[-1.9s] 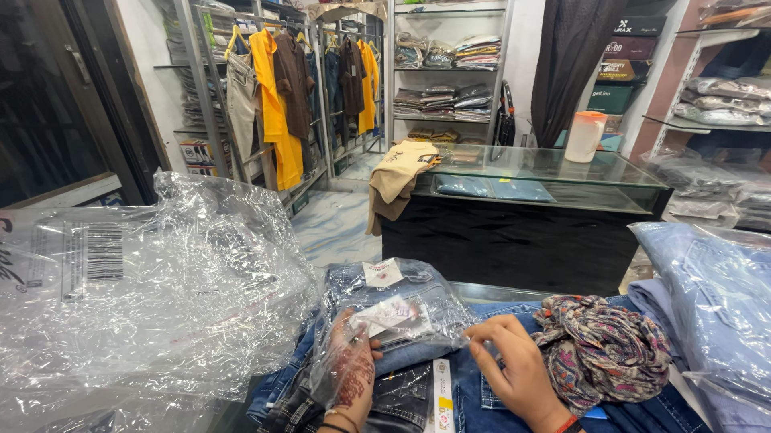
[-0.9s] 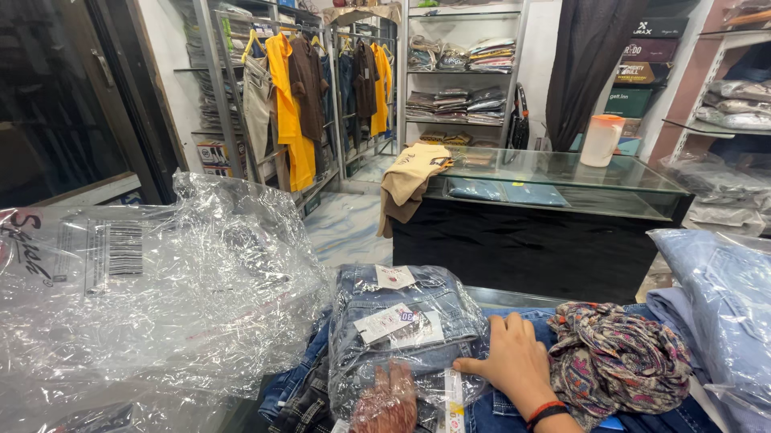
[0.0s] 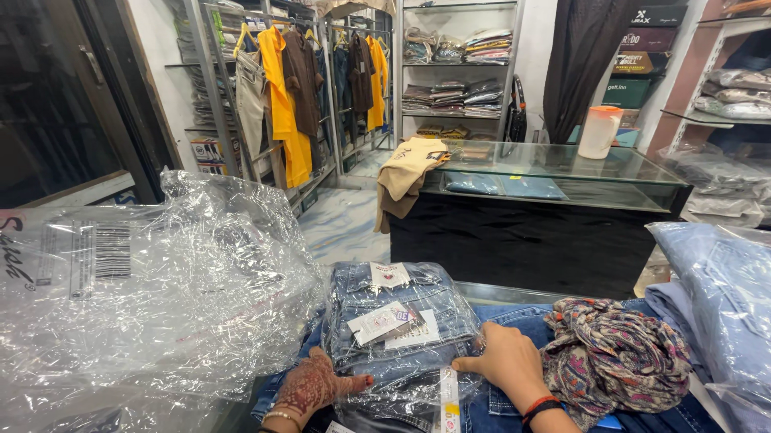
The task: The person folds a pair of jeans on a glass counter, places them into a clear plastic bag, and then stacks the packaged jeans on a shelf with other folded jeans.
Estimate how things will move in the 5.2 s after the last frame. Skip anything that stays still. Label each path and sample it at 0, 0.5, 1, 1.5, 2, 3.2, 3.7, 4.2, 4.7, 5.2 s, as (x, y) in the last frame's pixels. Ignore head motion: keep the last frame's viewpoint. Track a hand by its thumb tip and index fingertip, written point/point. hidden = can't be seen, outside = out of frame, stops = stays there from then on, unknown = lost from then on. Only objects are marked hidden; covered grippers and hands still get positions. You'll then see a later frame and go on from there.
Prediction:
bagged blue jeans with white Denim tags: (395, 322) (396, 320) (398, 311) (422, 267) (407, 281) (463, 337) (464, 339) (456, 337) stops
left hand: (375, 383)/(316, 363) (368, 405)/(320, 365) (347, 344)/(327, 323) (341, 279)/(313, 267) (344, 280)/(315, 253) outside/(531, 396) (415, 313)/(376, 296) (392, 308)/(355, 317) (398, 309)/(361, 319) (415, 315)/(359, 292)
right hand: (454, 370)/(482, 350) (467, 363)/(461, 341) (467, 346)/(463, 302) (520, 268)/(537, 233) (475, 255)/(494, 198) (532, 315)/(513, 313) (519, 349)/(507, 328) (518, 349)/(507, 325) (518, 348)/(509, 322) (507, 350)/(571, 306)

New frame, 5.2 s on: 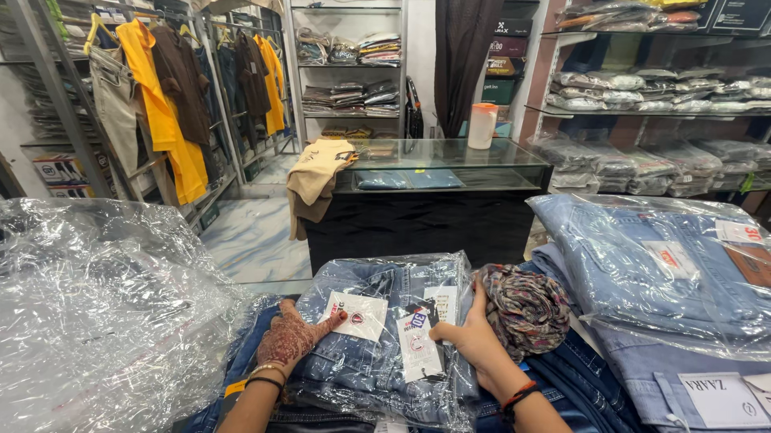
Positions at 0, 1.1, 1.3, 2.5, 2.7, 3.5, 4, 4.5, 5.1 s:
bagged blue jeans with white Denim tags: (385, 331) (479, 236) (516, 232) (678, 249) (675, 253) (668, 256) (668, 255) (668, 255) (683, 251)
bagged light blue jeans with brown patch: (657, 261) (657, 261) (657, 261) (657, 261) (657, 261) (657, 261) (657, 261) (657, 261) outside
left hand: (345, 318)/(284, 305) (425, 208)/(356, 197) (465, 201)/(394, 191) (625, 213)/(553, 194) (612, 237)/(545, 206) (595, 232)/(568, 247) (607, 238)/(526, 233) (643, 235)/(557, 195) (653, 245)/(570, 204)
right hand: (432, 333)/(480, 284) (551, 230)/(579, 178) (592, 226)/(614, 173) (760, 243)/(733, 250) (753, 247)/(731, 260) (768, 258)/(740, 284) outside/(749, 269) outside/(746, 268) outside

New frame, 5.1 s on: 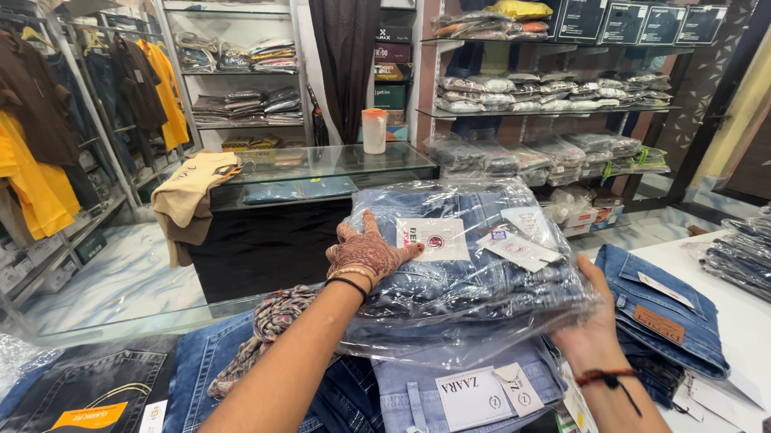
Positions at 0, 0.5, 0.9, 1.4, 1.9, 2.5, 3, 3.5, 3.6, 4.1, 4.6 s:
bagged blue jeans with white Denim tags: (458, 253) (454, 250) (449, 250) (455, 248) (448, 253) (451, 264) (447, 268) (469, 275) (479, 275) (597, 297) outside
bagged light blue jeans with brown patch: (455, 325) (447, 320) (421, 310) (424, 306) (410, 323) (404, 340) (399, 346) (419, 358) (429, 358) (554, 396) outside
left hand: (422, 250)/(364, 213) (463, 250)/(434, 201) (466, 247)/(432, 187) (454, 237)/(413, 196) (454, 242)/(412, 216) (452, 247)/(404, 212) (452, 242)/(404, 226) (467, 246)/(415, 225) (477, 247)/(424, 227) (607, 265)/(534, 236) outside/(721, 291)
right hand: (583, 257)/(554, 252) (587, 296)/(559, 273) (469, 269)/(550, 288) (480, 266)/(581, 258) (489, 264)/(530, 226) (445, 265)/(488, 252) (465, 282)/(480, 258) (492, 290)/(507, 264) (501, 292)/(517, 268) (651, 324)/(671, 297) outside

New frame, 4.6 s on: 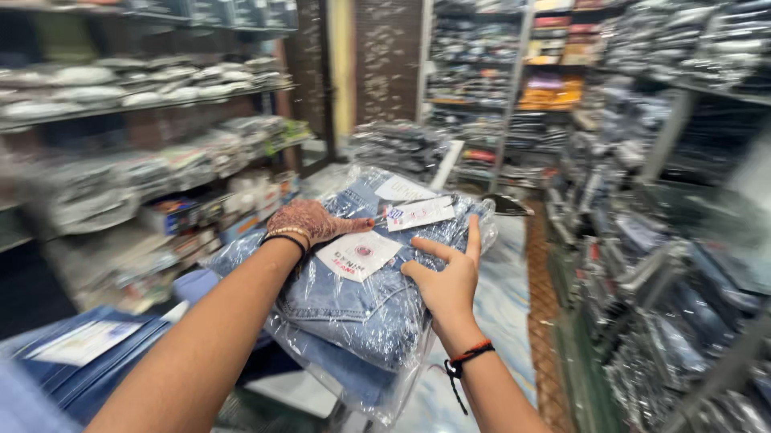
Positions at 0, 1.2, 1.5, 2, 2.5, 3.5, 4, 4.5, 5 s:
bagged blue jeans with white Denim tags: (373, 259) (660, 311) (731, 350) outside outside outside outside outside outside
bagged light blue jeans with brown patch: (347, 361) (606, 385) (676, 427) outside outside outside outside outside outside
left hand: (370, 232)/(317, 226) (670, 281)/(599, 260) (744, 321)/(661, 288) outside/(744, 328) outside outside outside outside outside
right hand: (406, 266)/(415, 240) (715, 336)/(740, 313) outside outside outside outside outside outside outside

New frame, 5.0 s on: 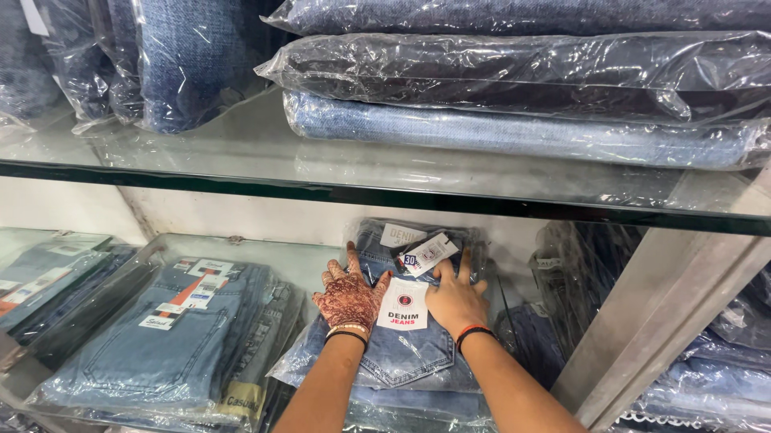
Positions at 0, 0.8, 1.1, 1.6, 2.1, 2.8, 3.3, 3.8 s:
bagged blue jeans with white Denim tags: (406, 308) (410, 321) (410, 324) (411, 327) (412, 331) (409, 328) (373, 316) (370, 334)
left hand: (390, 274)/(345, 243) (393, 287)/(350, 261) (392, 291)/(348, 266) (393, 293)/(351, 267) (394, 292)/(380, 264) (412, 292)/(408, 260) (369, 284)/(361, 244) (342, 304)/(326, 262)
right hand: (434, 291)/(437, 274) (440, 299)/(442, 282) (437, 296)/(442, 281) (438, 299)/(444, 285) (435, 299)/(436, 279) (425, 296)/(419, 264) (381, 283)/(371, 246) (358, 300)/(341, 260)

